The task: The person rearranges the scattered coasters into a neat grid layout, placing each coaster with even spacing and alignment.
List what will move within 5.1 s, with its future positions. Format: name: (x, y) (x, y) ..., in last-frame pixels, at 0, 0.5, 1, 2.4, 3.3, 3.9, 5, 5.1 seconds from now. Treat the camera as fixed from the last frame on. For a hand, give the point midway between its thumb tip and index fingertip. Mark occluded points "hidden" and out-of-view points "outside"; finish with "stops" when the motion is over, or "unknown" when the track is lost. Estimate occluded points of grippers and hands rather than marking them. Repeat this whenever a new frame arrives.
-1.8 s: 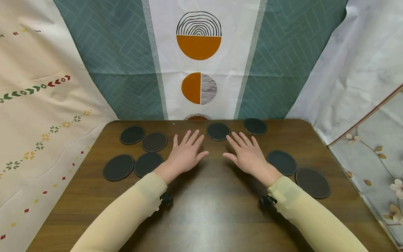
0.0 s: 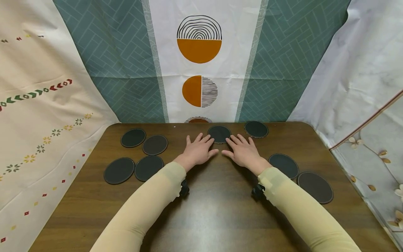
right hand: (223, 145) (222, 148) (222, 149) (222, 152) (236, 142) (245, 136) (252, 131) (253, 131)

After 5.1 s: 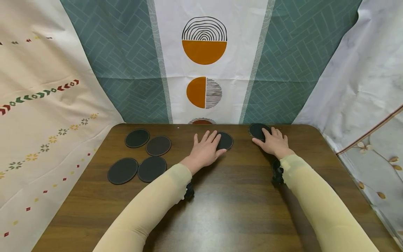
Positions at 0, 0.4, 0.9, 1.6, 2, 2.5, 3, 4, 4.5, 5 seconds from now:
round black coaster: (261, 132) (261, 132) (261, 131) (255, 139) (247, 148) (238, 159) (229, 165) (223, 163) stops
right hand: (257, 133) (257, 133) (258, 132) (254, 143) (247, 153) (238, 166) (229, 171) (223, 169) (241, 163) (261, 162)

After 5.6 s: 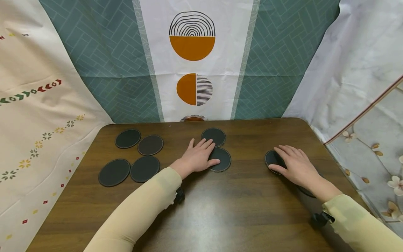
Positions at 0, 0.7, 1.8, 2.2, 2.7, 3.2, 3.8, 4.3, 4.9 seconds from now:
round dark teal coaster: (279, 162) (279, 162) (278, 162) (271, 157) (260, 151) (255, 148) (249, 143) (244, 140) (240, 137)
right hand: (271, 158) (274, 161) (274, 161) (267, 157) (259, 151) (253, 148) (247, 144) (242, 139) (237, 137)

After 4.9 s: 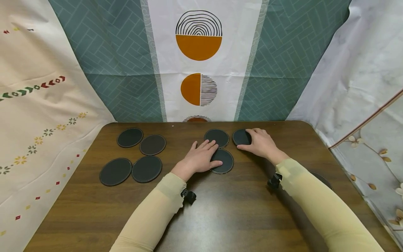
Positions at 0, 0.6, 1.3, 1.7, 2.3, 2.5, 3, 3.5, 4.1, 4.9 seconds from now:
right hand: (241, 138) (238, 137) (237, 137) (239, 138) (258, 148) (264, 151) (280, 161) (295, 172) (304, 182) (312, 188)

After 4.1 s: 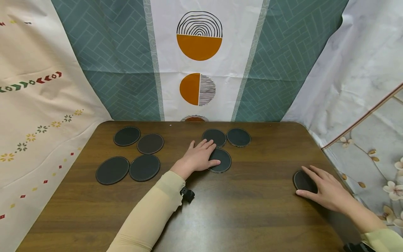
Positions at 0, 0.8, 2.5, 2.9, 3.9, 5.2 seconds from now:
round dark brown coaster: (309, 185) (310, 186) (286, 174) (271, 170) (254, 162) (245, 160)
right hand: (298, 180) (306, 186) (282, 174) (268, 170) (251, 163) (241, 160)

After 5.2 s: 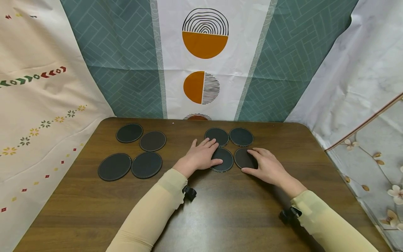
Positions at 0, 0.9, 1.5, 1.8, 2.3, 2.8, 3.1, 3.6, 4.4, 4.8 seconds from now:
right hand: (244, 160) (243, 161) (241, 150) (239, 152) (240, 153) (229, 149) (224, 149) (223, 151) unknown

